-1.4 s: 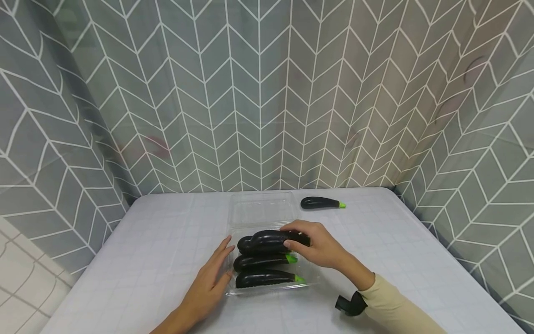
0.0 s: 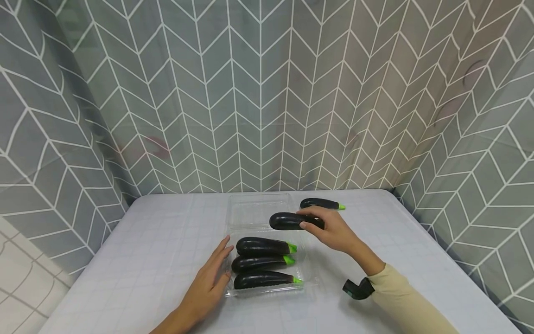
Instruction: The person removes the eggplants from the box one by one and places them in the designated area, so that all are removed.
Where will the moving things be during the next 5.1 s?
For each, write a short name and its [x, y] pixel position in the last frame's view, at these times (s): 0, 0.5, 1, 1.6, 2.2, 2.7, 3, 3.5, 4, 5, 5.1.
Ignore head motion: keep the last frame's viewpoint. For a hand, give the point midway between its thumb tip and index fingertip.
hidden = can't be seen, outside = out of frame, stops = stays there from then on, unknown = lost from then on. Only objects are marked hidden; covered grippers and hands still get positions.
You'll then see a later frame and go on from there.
dark purple eggplant: [296, 222] [303, 215] [309, 210] [317, 206] [320, 205] [322, 205] [322, 207] [322, 210] [323, 212] stops
right hand: [298, 221] [305, 215] [311, 209] [319, 205] [322, 204] [325, 204] [325, 206] [325, 209] [325, 211] stops

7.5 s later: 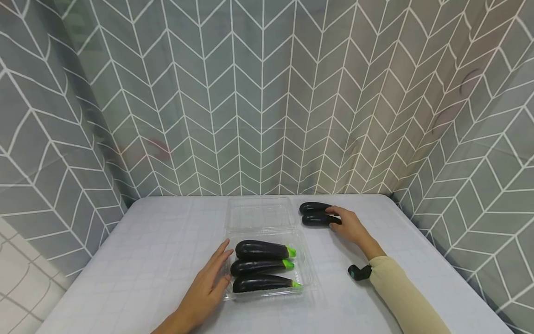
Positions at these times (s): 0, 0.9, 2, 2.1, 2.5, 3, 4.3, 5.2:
dark purple eggplant: [264, 250] [264, 250] [264, 250] [264, 250] [264, 250] [263, 252] [266, 244] [286, 224]
right hand: [328, 219] [319, 216] [285, 232] [282, 234] [273, 244] [267, 253] [269, 244] [290, 224]

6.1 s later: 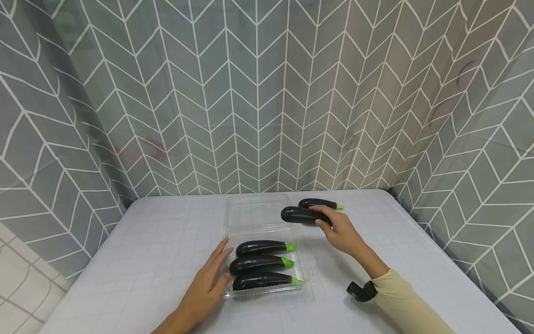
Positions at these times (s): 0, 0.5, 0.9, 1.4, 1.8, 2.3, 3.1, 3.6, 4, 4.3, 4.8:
dark purple eggplant: [306, 216] [316, 217] [321, 218] [323, 221] [324, 222] stops
right hand: [312, 216] [321, 217] [327, 218] [330, 222] [331, 222] [330, 222] [331, 223] [332, 222] [331, 222] [331, 223] [325, 220]

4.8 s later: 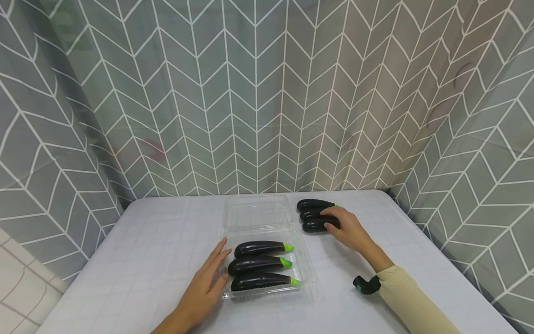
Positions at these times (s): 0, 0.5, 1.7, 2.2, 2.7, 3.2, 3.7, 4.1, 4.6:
right hand: [323, 221] [308, 220] [271, 241] [263, 254] [261, 261] [260, 267] [260, 263] stops

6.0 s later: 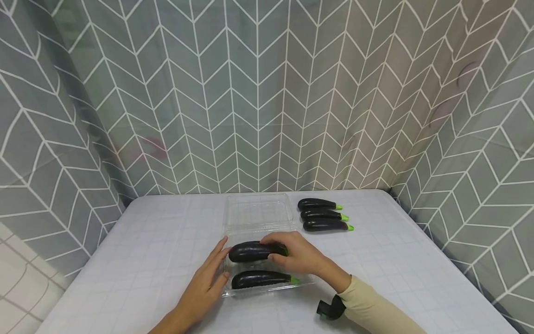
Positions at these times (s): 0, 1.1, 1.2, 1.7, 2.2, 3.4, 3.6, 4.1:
dark purple eggplant: [259, 251] [274, 238] [275, 237] [282, 234] [291, 230] [316, 225] [320, 224] [326, 226]
right hand: [263, 253] [279, 240] [281, 239] [287, 236] [297, 232] [323, 229] [327, 228] [333, 229]

